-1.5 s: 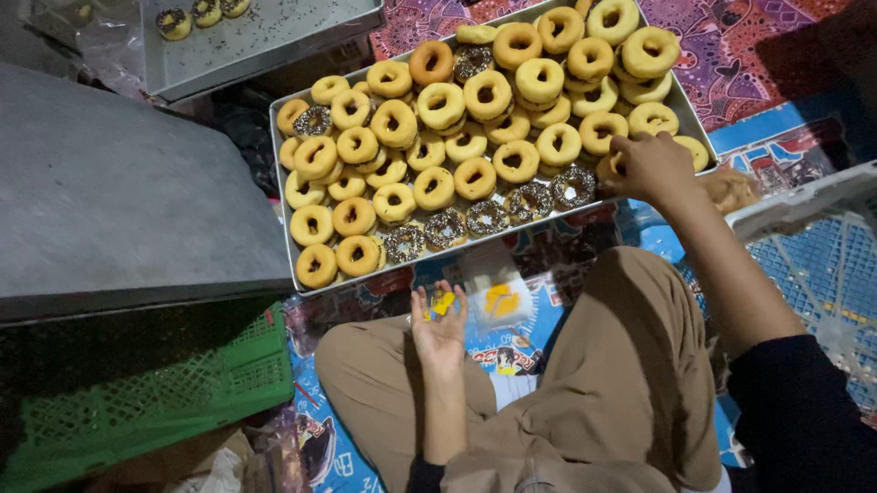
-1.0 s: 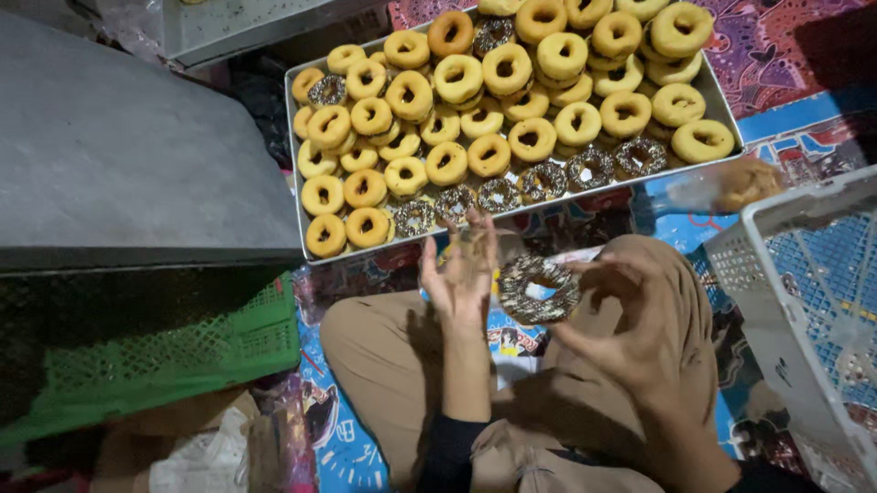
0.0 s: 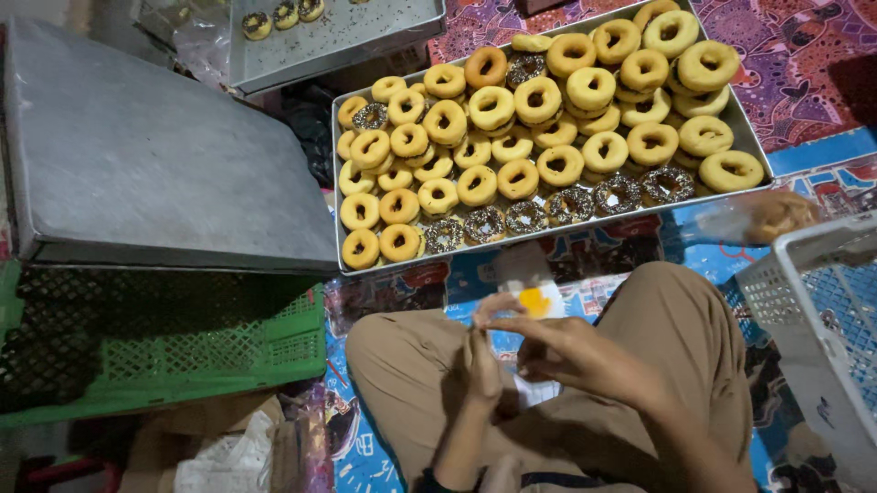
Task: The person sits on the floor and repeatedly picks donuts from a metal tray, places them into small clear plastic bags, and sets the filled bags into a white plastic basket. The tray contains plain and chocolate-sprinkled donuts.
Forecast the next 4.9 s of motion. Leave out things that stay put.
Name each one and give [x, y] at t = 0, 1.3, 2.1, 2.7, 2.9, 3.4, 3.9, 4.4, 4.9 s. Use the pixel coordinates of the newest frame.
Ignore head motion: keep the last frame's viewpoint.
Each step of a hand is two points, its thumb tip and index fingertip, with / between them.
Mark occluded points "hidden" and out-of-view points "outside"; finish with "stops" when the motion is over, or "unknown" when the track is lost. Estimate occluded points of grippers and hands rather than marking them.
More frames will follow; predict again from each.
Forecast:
chocolate-sprinkled donut: hidden [402, 422] [442, 319] [442, 302] stops
chocolate-sprinkled donut: [732, 171] [732, 171] [732, 171] [732, 171] [732, 171] [617, 285] [535, 326] [551, 310] [519, 317]
small clear bag with yellow logo: hidden [402, 422] [442, 319] [442, 302] stops
small clear bag with yellow logo: [530, 294] [530, 294] [515, 322] [542, 308] [488, 292] [500, 300] [492, 315] [486, 312] [489, 320]
left hand: [478, 315]/[506, 295] [390, 380]/[385, 366] [440, 322]/[430, 327] [527, 297]/[532, 282] [472, 269]/[481, 268] [462, 281]/[483, 271] [459, 309]/[470, 289] [460, 315]/[466, 297] [458, 310]/[465, 289]
right hand: [534, 366]/[501, 317] [493, 367]/[481, 322] [506, 289]/[507, 284] [548, 342]/[544, 302] [677, 196]/[681, 199] [627, 305]/[641, 257] [545, 350]/[559, 323] [556, 335]/[567, 292] [543, 345]/[539, 300]

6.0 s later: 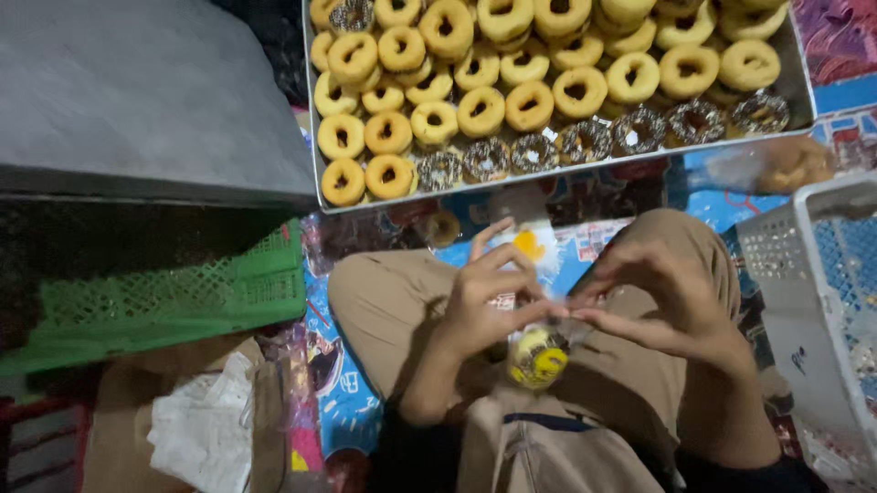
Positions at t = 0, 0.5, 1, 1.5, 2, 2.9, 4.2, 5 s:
chocolate-sprinkled donut: [539, 356] [522, 266] [450, 332] [380, 310] hidden hidden [442, 232] [442, 232]
chocolate-sprinkled donut: [389, 175] [389, 175] [389, 175] [389, 175] [389, 175] [389, 175] [488, 330] [433, 320]
small clear bag with yellow logo: [540, 349] [522, 269] [450, 326] [378, 312] hidden hidden [442, 232] [442, 232]
small clear bag with yellow logo: [526, 240] [526, 240] [526, 240] [526, 240] [517, 230] [357, 255] [490, 325] [434, 318]
left hand: [549, 302]/[541, 291] [532, 298]/[525, 284] [410, 272]/[410, 276] [357, 315]/[355, 327] [452, 225]/[437, 203] [325, 238]/[344, 231] [463, 283]/[455, 265] [404, 266]/[408, 262]
right hand: [591, 310]/[602, 256] [552, 314]/[545, 293] [553, 295]/[540, 245] [460, 300]/[464, 313] [508, 215]/[508, 201] [384, 214]/[392, 206] [493, 286]/[471, 231] [559, 241]/[561, 214]

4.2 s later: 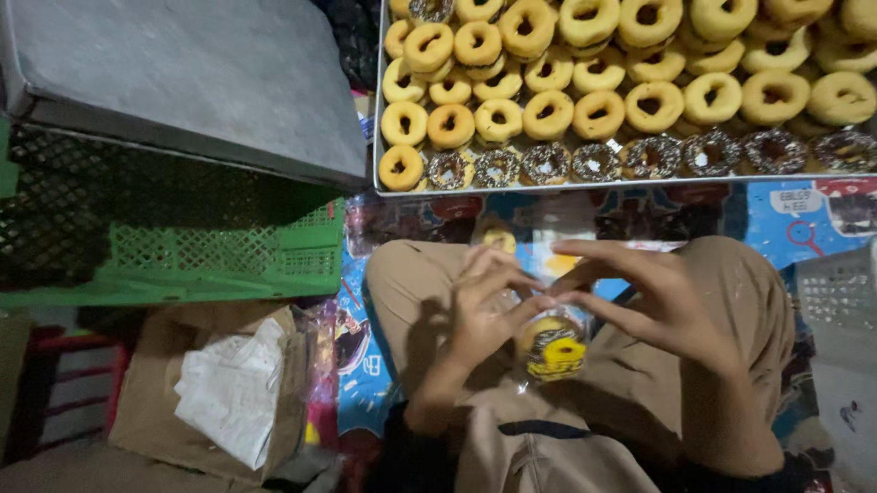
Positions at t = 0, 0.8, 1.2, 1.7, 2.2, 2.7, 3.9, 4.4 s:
chocolate-sprinkled donut: [499, 242] [499, 242] [499, 242] hidden hidden hidden hidden [465, 327]
chocolate-sprinkled donut: [552, 348] [501, 331] [456, 298] [504, 239] [507, 224] [507, 224] [513, 234] [450, 311]
small clear bag with yellow logo: [499, 242] [499, 242] [499, 242] hidden hidden hidden hidden [464, 327]
small clear bag with yellow logo: [552, 342] [503, 327] [456, 300] [505, 239] [507, 224] [507, 224] [513, 234] [450, 311]
left hand: [530, 296]/[524, 276] [480, 273]/[483, 269] [434, 297]/[432, 305] [502, 228]/[487, 233] [501, 256]/[513, 247] [454, 263]/[438, 247] [520, 240]/[494, 241] [442, 352]/[417, 285]
right hand: [572, 303]/[557, 244] [626, 263]/[630, 235] [480, 304]/[484, 319] [575, 266]/[570, 246] [533, 316]/[524, 305] [495, 313]/[495, 288] [588, 245]/[606, 212] [454, 364]/[446, 292]

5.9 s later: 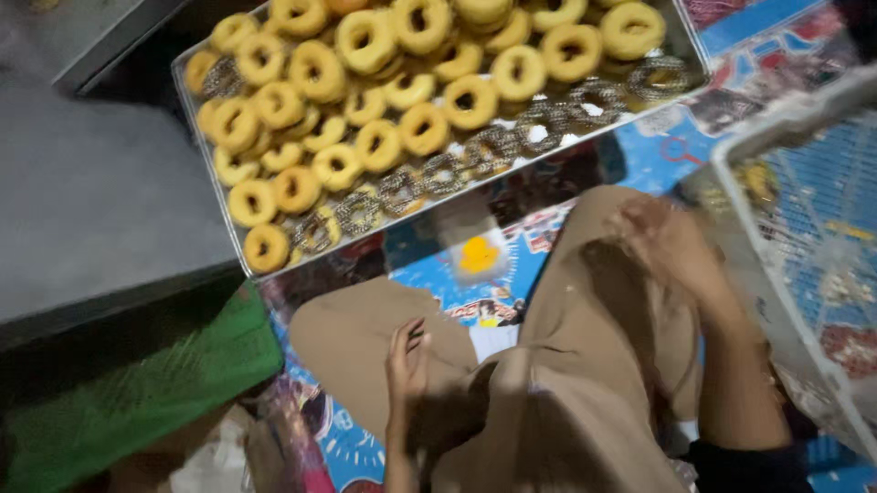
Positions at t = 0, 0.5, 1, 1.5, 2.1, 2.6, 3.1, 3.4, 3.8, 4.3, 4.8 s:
chocolate-sprinkled donut: [266, 248] [266, 248] [266, 248] [259, 272] [317, 356] [349, 364] [382, 374] [390, 379] [379, 363] [376, 313] [382, 294]
small clear bag with yellow logo: [477, 252] [474, 257] [341, 328] [279, 354] [311, 348] [355, 359] [389, 371] [397, 376] [380, 358] [378, 318] [383, 297]
left hand: [428, 337]/[422, 317] [409, 340]/[399, 323] [307, 344]/[314, 313] [232, 377]/[244, 349] [268, 370]/[272, 323] [340, 372]/[337, 326] [388, 417]/[379, 407] [365, 440]/[357, 429] [334, 335]/[336, 337] [359, 330]/[359, 340] [453, 255]/[448, 257]
right hand: [614, 223]/[621, 214] [476, 251]/[481, 250] [359, 401]/[328, 355] [282, 292]/[227, 275] [339, 374]/[331, 292] [362, 398]/[365, 374] [420, 380]/[394, 368] [421, 413]/[406, 403] [428, 329]/[410, 295] [452, 276]/[463, 262] [479, 269]/[468, 262]

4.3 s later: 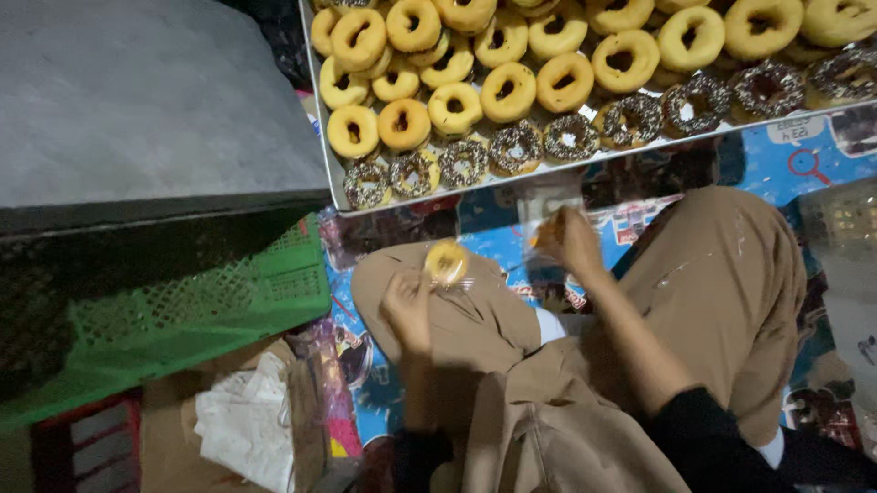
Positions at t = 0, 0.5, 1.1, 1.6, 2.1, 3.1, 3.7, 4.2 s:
chocolate-sprinkled donut: [447, 262] [466, 242] [493, 213] stops
chocolate-sprinkled donut: [507, 92] [507, 92] [489, 95] [500, 273] [501, 268] [481, 362] [409, 310] [418, 288]
small clear bag with yellow logo: [447, 267] [466, 245] [493, 213] stops
small clear bag with yellow logo: [548, 230] [549, 225] [414, 240] [434, 239] [502, 273] [486, 369] [409, 315] [417, 294]
left hand: [428, 275]/[425, 285] [542, 216]/[532, 218] [391, 242]/[400, 231] [404, 240]/[418, 216] [462, 277]/[430, 270] [458, 358]/[447, 365] [397, 327]/[398, 330] [418, 317]/[405, 309]
right hand: [535, 238]/[550, 225] [567, 236]/[556, 226] [492, 123]/[476, 92] [510, 297]/[512, 239] [506, 309]/[503, 290] [685, 220]/[686, 181] [507, 307]/[491, 295] [551, 284]/[556, 260]

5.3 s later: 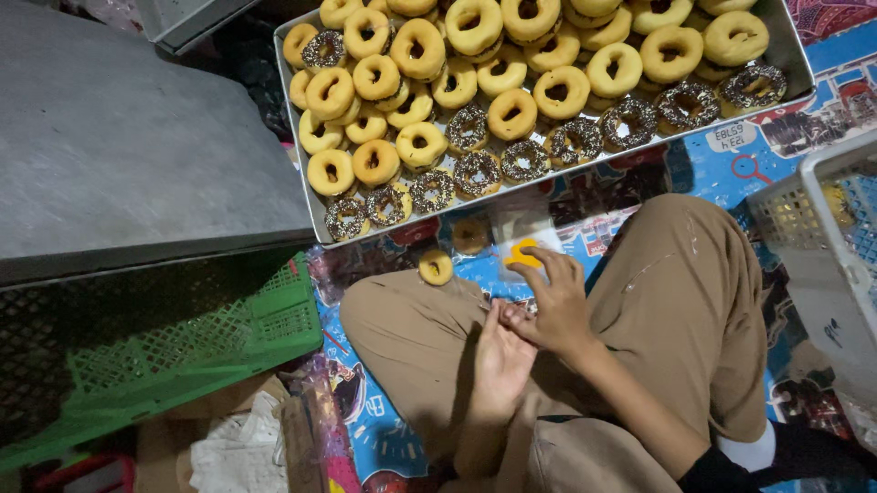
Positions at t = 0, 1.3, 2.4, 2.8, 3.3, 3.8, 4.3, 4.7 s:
chocolate-sprinkled donut: [436, 266] [427, 253] [503, 360] [481, 365] [416, 341] hidden hidden hidden
small clear bag with yellow logo: [436, 267] [426, 253] [502, 356] [479, 360] [417, 345] hidden hidden hidden
left hand: [493, 303]/[501, 312] [455, 257]/[439, 257] [497, 347]/[517, 361] [449, 313]/[458, 313] [401, 359]/[404, 364] [443, 237]/[435, 236] [453, 239]/[428, 236] [457, 257]/[437, 249]
right hand: [505, 305]/[514, 263] [510, 298]/[490, 270] [511, 352]/[517, 339] [489, 336]/[503, 331] [452, 349]/[451, 351] [531, 238]/[543, 217] [522, 238]/[540, 230] [517, 234]/[527, 225]

